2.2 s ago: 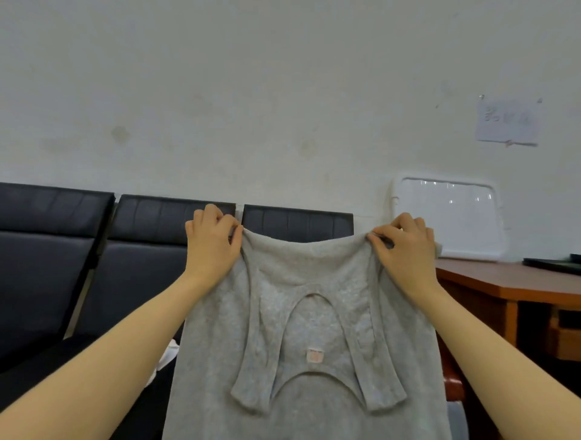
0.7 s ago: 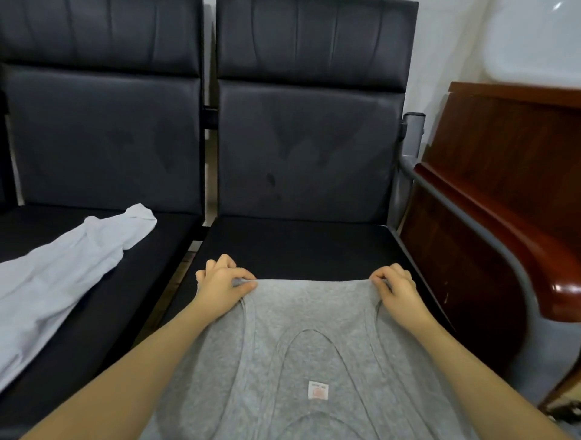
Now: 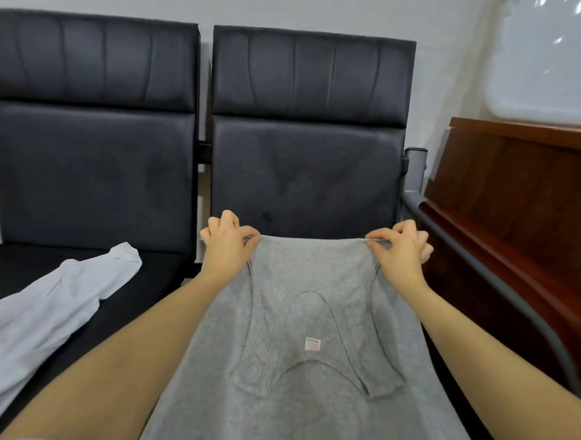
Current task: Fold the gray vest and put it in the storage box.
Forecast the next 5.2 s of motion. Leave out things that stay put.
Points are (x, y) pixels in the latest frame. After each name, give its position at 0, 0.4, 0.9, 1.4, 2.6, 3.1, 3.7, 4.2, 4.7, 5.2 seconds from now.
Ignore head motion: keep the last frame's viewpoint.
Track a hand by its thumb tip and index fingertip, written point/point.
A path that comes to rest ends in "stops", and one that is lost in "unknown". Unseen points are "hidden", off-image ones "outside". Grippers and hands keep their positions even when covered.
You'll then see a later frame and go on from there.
gray vest: (310, 349) (310, 343) outside outside (302, 403) (278, 418) (341, 422) (365, 421) (340, 409) (337, 396)
left hand: (256, 232)/(257, 234) (254, 222)/(249, 218) (213, 321)/(209, 321) (226, 426)/(208, 427) (185, 358)/(185, 321) (198, 340)/(204, 305) (336, 340)/(348, 321) (392, 349)/(387, 321) (328, 362)/(332, 336) (318, 355)/(321, 332)
right hand: (368, 239)/(367, 239) (383, 247)/(380, 244) (414, 372)/(413, 371) outside (310, 375)/(306, 342) (269, 377)/(270, 346) (366, 394)/(361, 366) (410, 369)/(402, 362) (349, 356)/(344, 332) (344, 341)/(337, 327)

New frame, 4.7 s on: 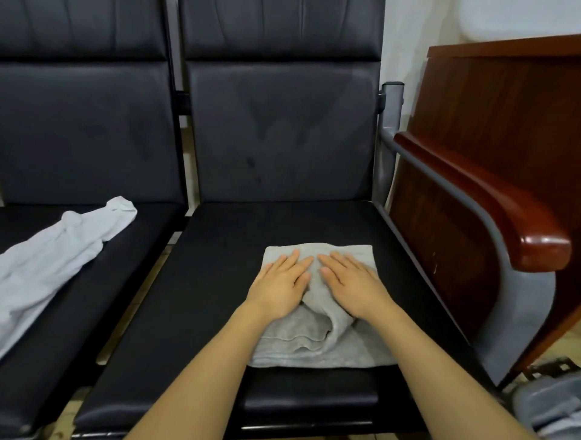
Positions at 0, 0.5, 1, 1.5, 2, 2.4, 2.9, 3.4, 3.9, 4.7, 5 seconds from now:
gray vest: (318, 308) (312, 297) (298, 298) (311, 304) (310, 300) (310, 323) (304, 326) (333, 323) outside outside outside
left hand: (306, 272)/(310, 254) (297, 266)/(300, 251) (291, 306)/(288, 274) (306, 303)/(307, 281) (300, 319)/(299, 287) (264, 287)/(258, 266) (266, 279)/(267, 257) (299, 253)/(298, 223) (566, 257)/(560, 229) outside outside
right hand: (323, 266)/(322, 251) (318, 252)/(313, 245) (299, 290)/(304, 287) (351, 272)/(355, 279) (328, 315)/(330, 292) (362, 294)/(359, 277) (341, 299)/(326, 286) (395, 276)/(384, 247) outside outside outside

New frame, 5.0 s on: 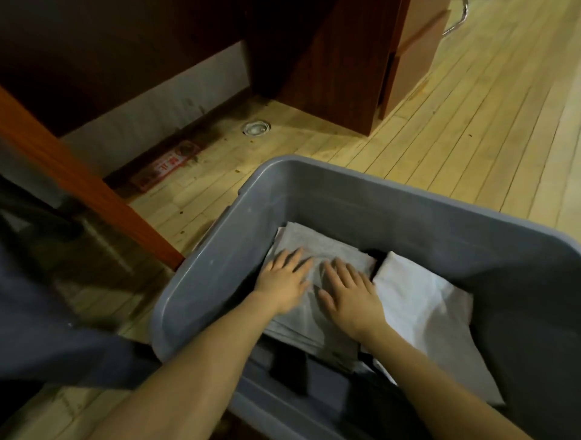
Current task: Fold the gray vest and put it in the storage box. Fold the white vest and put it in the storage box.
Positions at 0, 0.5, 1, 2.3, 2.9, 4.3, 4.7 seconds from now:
gray vest: (316, 290) (313, 289) (264, 323) stops
left hand: (309, 277)/(314, 251) (303, 268)/(306, 243) (221, 233)/(230, 184) unknown
right hand: (317, 287)/(327, 274) (323, 274)/(330, 253) (290, 244)/(296, 212) unknown

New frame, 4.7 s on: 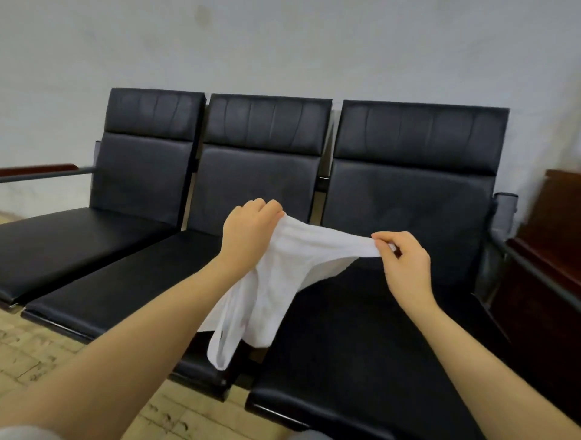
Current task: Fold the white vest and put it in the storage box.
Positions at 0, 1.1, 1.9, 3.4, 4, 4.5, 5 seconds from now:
white vest: (277, 272) (399, 361) (396, 354) (387, 341) (385, 351) (375, 354) (379, 355)
left hand: (275, 210)/(271, 218) (401, 309)/(404, 306) (383, 328)/(378, 317) (360, 270)/(363, 256) (388, 346)/(397, 338) (349, 338)/(349, 330) (341, 336)/(343, 342)
right hand: (381, 241)/(372, 235) (494, 345)/(470, 337) (435, 327)/(433, 328) (420, 323)/(416, 324) (451, 326)/(432, 319) (372, 330)/(381, 333) (402, 339)/(403, 343)

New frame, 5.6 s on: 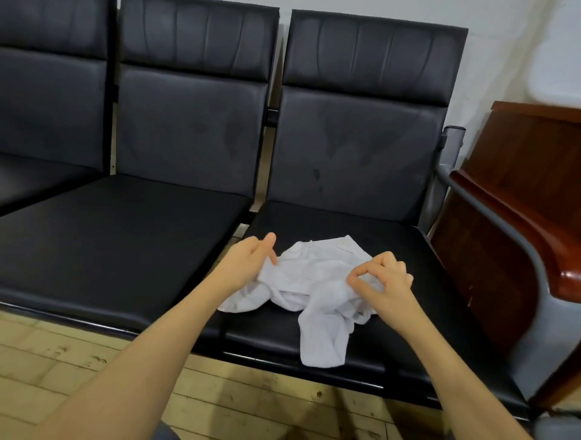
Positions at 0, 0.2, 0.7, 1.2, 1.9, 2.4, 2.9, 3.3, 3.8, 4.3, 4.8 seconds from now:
white vest: (316, 286) (319, 288) (317, 287) (323, 290) (325, 285) (339, 202) (379, 198) (355, 234) (350, 243) (351, 231) (348, 229)
left hand: (273, 234)/(279, 260) (269, 273)/(267, 269) (268, 288)/(265, 282) (279, 259)/(282, 261) (303, 184)/(311, 180) (333, 38)/(343, 36) outside (297, 90)/(316, 78) (282, 147)/(278, 145) (281, 114)/(281, 116) (275, 111)/(278, 114)
right hand: (348, 278)/(346, 281) (331, 277)/(329, 281) (332, 283)/(329, 287) (380, 288)/(371, 282) (418, 221)/(412, 218) (509, 49)/(495, 57) outside (514, 113)/(491, 111) (468, 175)/(466, 175) (487, 144)/(493, 132) (506, 160)/(495, 153)

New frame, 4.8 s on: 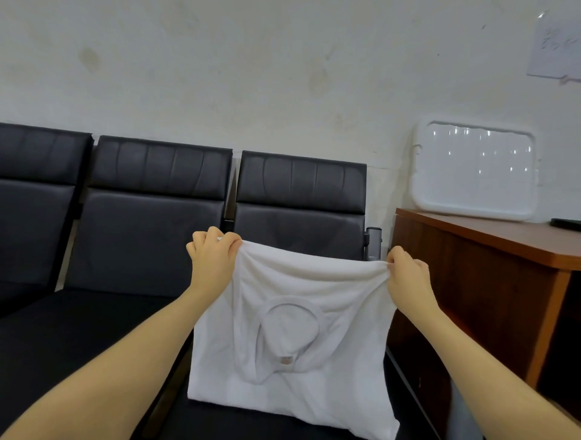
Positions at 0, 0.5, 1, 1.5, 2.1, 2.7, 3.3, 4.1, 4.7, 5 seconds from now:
white vest: (295, 334) (317, 318) (342, 303) (308, 379) (298, 425) (296, 419) (299, 385) (299, 366) (306, 399) (305, 398)
left hand: (231, 243)/(233, 244) (250, 206)/(253, 204) (269, 139)/(270, 138) (247, 272)/(250, 273) (237, 334)/(243, 325) (251, 333)/(252, 331) (254, 305)/(256, 308) (255, 285)/(251, 285) (235, 354)/(229, 374) (261, 372)/(253, 380)
right hand: (396, 269)/(388, 265) (406, 220)/(403, 222) (458, 149)/(453, 151) (379, 281)/(379, 280) (355, 348)/(351, 350) (352, 347)/(345, 350) (345, 311)/(340, 313) (354, 298)/(351, 296) (376, 381)/(370, 384) (371, 394)/(364, 386)

